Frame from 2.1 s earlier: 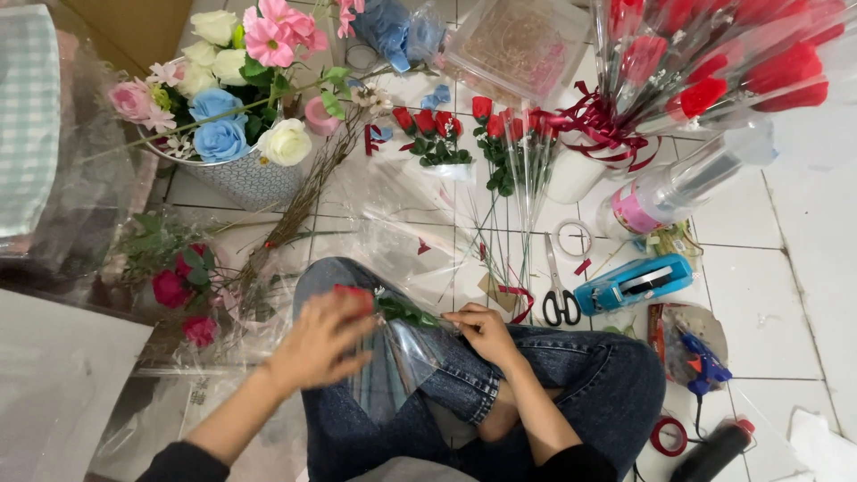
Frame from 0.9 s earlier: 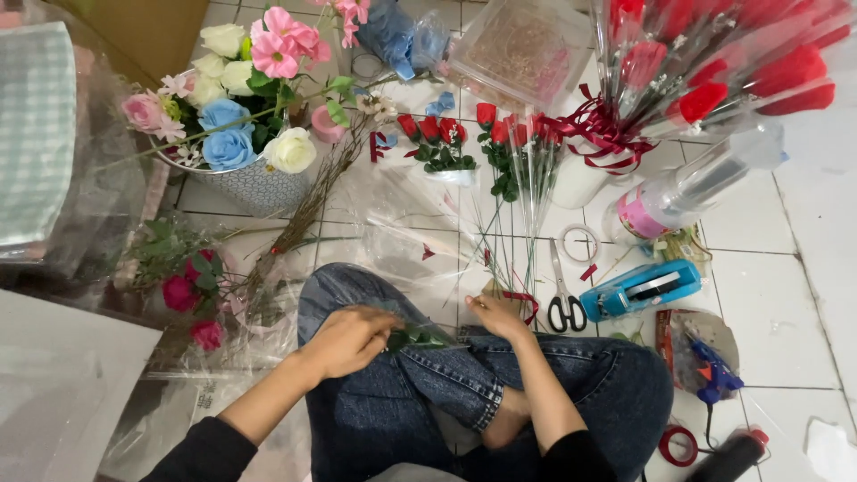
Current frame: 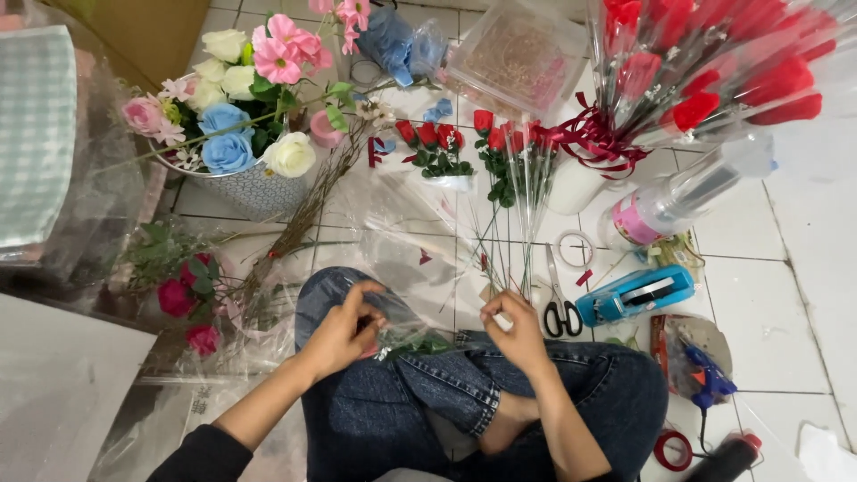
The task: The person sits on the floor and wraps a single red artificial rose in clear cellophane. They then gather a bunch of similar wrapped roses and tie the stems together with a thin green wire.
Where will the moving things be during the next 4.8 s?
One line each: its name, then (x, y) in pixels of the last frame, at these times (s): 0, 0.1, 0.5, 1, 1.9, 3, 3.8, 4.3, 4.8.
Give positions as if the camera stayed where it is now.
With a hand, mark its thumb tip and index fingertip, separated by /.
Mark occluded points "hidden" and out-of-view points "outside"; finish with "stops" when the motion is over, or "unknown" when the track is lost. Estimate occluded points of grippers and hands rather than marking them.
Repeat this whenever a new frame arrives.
red artificial rose: (408, 347) (407, 345) (400, 337) (432, 280) (580, 216) (561, 225) (533, 209) (589, 216) (571, 208)
clear cellophane sheet: (415, 335) (417, 336) (406, 362) (436, 271) (586, 191) (569, 197) (540, 187) (598, 198) (593, 187)
left hand: (379, 329)/(383, 292) (378, 323)/(383, 307) (390, 301)/(393, 313) (437, 265)/(435, 268) (640, 232)/(591, 174) (581, 305)/(543, 251) (540, 256)/(536, 251) (561, 274)/(565, 242) (558, 268)/(552, 274)
right hand: (482, 316)/(482, 313) (480, 331)/(482, 331) (459, 374)/(464, 380) (462, 307)/(472, 283) (538, 269)/(538, 280) (525, 275)/(533, 280) (539, 281)/(538, 286) (556, 221)/(648, 172) (622, 198)/(674, 149)

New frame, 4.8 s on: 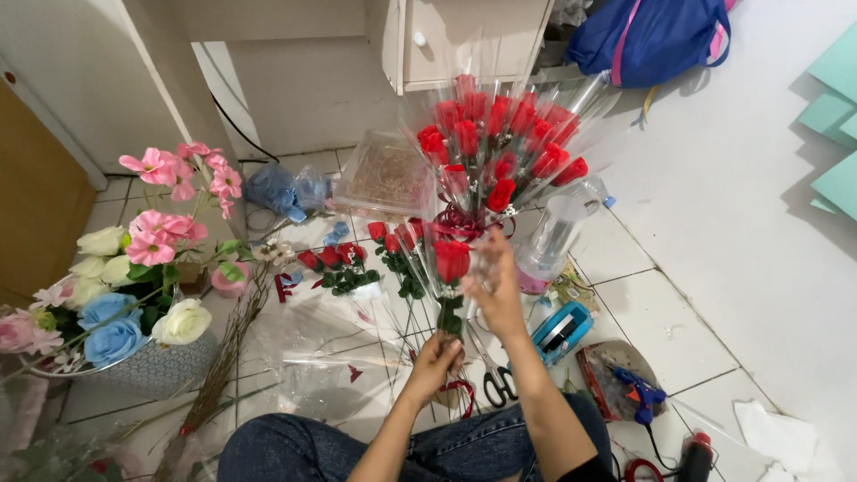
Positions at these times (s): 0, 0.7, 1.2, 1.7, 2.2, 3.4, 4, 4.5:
red artificial rose: (451, 288) (473, 304) (456, 308) (465, 293) (480, 281) (464, 289) (470, 304) (476, 306)
clear cellophane sheet: (453, 268) (475, 284) (458, 290) (469, 274) (486, 262) (467, 271) (473, 288) (479, 289)
left hand: (460, 342)/(458, 349) (487, 370)/(472, 370) (457, 385)/(449, 379) (460, 359)/(474, 357) (453, 360)/(462, 354) (465, 350)/(468, 355) (473, 356)/(459, 375) (474, 355)/(465, 375)
right hand: (461, 274)/(491, 225) (466, 243)/(476, 248) (476, 309)/(484, 281) (451, 341)/(458, 346) (458, 326)/(461, 322) (447, 336)/(455, 326) (470, 258)/(475, 265) (472, 242)/(463, 249)

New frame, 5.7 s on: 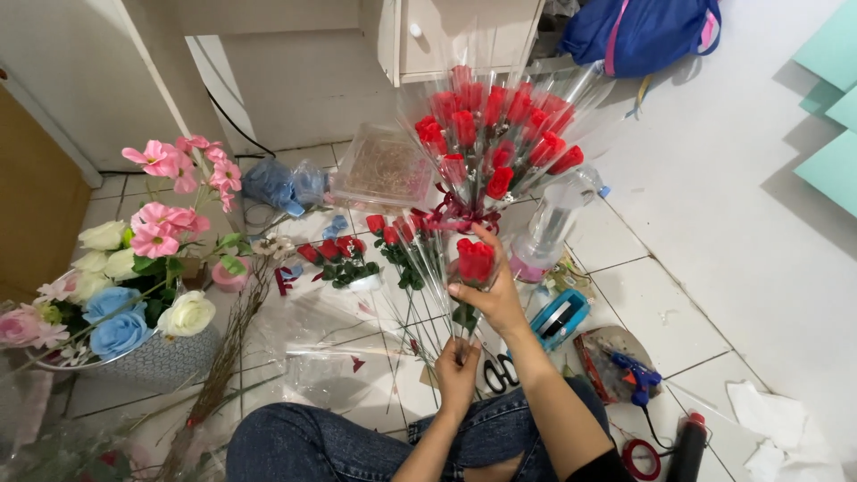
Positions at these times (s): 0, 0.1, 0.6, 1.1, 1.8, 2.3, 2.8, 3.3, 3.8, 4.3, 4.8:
red artificial rose: (471, 284) (472, 285) (469, 287) (383, 249) (408, 224) (438, 244) (466, 272) (457, 280) (464, 277) (467, 274) (466, 268)
clear cellophane sheet: (474, 268) (475, 269) (472, 270) (371, 231) (400, 201) (438, 225) (469, 252) (458, 261) (466, 258) (470, 255) (471, 249)
left hand: (477, 342)/(467, 359) (484, 346)/(469, 357) (485, 356)/(481, 361) (437, 300)/(453, 314) (442, 327)/(447, 320) (434, 331)/(444, 336) (450, 354)/(458, 349) (447, 351)/(460, 363) (459, 365)/(457, 352) (452, 354)/(457, 348) (451, 351)/(453, 342)
right hand: (448, 288)/(472, 229) (450, 288)/(467, 233) (461, 305)/(474, 249) (441, 343)/(436, 340) (446, 331)/(444, 329) (446, 318)/(459, 300) (438, 299)/(454, 295) (430, 311)/(436, 316) (434, 304)/(439, 311) (436, 302)/(440, 306) (495, 235)/(511, 209)

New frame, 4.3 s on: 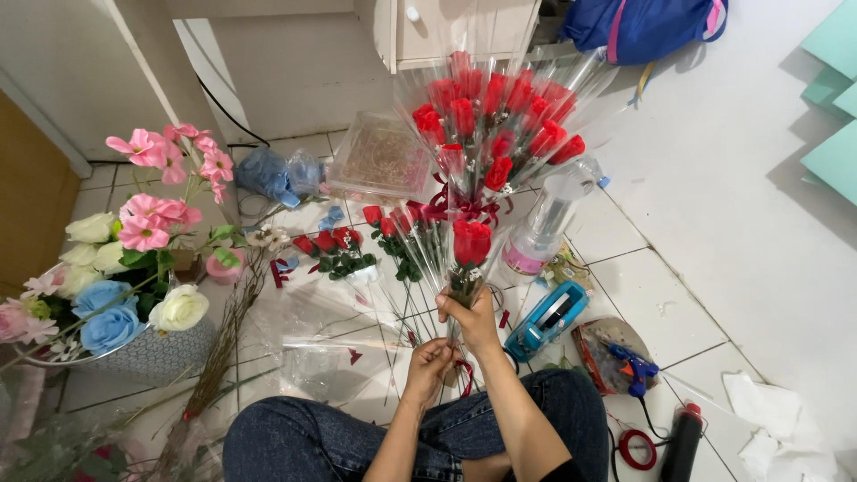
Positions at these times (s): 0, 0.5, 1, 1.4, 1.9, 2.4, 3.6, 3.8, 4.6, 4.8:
left hand: (452, 349)/(457, 342) (450, 346)/(452, 336) (455, 349)/(461, 347) (455, 346)/(455, 332) (461, 352)/(470, 355) (462, 359)/(456, 367) (461, 347)/(465, 359) (461, 346)/(467, 360) (454, 344)/(458, 346) (453, 344)/(459, 348)
right hand: (436, 297)/(440, 302) (497, 230)/(514, 203) (471, 226)/(449, 224) (488, 228)/(453, 207) (487, 238)/(454, 228) (475, 244)/(451, 223) (448, 295)/(444, 293) (447, 294)/(451, 299) (441, 301)/(445, 283) (441, 301)/(444, 281)

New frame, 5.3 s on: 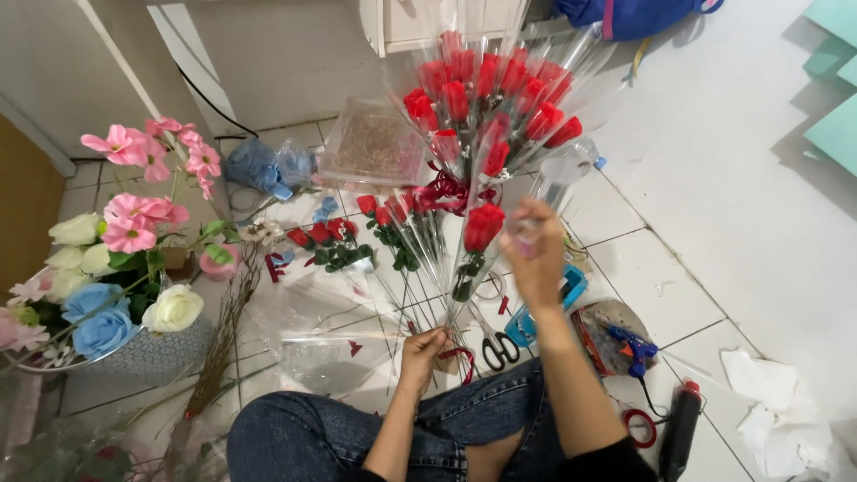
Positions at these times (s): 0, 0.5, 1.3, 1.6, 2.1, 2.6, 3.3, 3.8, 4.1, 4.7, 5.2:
red artificial rose: (474, 257) (483, 274) (486, 285) (472, 281) (438, 253) (442, 247) (440, 251) (434, 251) (437, 254) (452, 265) (454, 266)
clear cellophane sheet: (481, 234) (489, 256) (492, 270) (479, 261) (438, 233) (444, 225) (441, 231) (434, 231) (439, 232) (457, 249) (458, 248)
left hand: (443, 333)/(446, 326) (444, 335)/(451, 335) (449, 356)/(444, 364) (447, 347)/(447, 359) (438, 345)/(431, 349) (435, 342)/(441, 334) (436, 335)/(442, 333) (433, 334)/(434, 335) (434, 336)/(433, 338) (440, 339)/(439, 339) (441, 342)/(442, 337)
right hand: (496, 230)/(517, 205) (492, 237)/(500, 246) (504, 256)/(513, 259) (545, 234)/(562, 209) (424, 337)/(430, 334) (426, 332)/(432, 332) (428, 323)/(430, 325) (425, 326)/(427, 325) (471, 251)/(471, 238) (426, 227)/(425, 214) (437, 227)/(428, 213)

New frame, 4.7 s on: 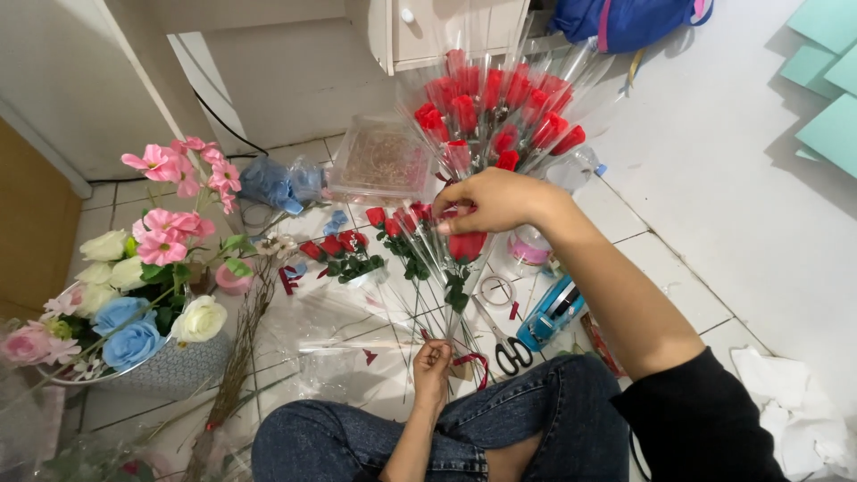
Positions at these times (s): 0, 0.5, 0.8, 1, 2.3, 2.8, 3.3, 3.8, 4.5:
red artificial rose: (461, 270) (462, 271) (462, 271) (463, 274) (450, 260) (449, 261) stops
clear cellophane sheet: (465, 254) (465, 254) (465, 255) (467, 258) (453, 239) (451, 239) stops
left hand: (449, 345)/(449, 346) (450, 348)/(451, 344) (447, 348)/(448, 340) (450, 349)/(453, 344) (448, 339)/(449, 344) (441, 338)/(446, 341) (440, 338)/(447, 335) (435, 336)/(438, 328) (443, 343)/(449, 345)
right hand: (438, 231)/(435, 220) (448, 231)/(439, 219) (447, 240)/(441, 231) (452, 244)/(441, 236) (436, 351)/(434, 341) (435, 345)/(434, 336) (432, 338)/(437, 331) (426, 326)/(427, 302) (418, 307)/(437, 311)

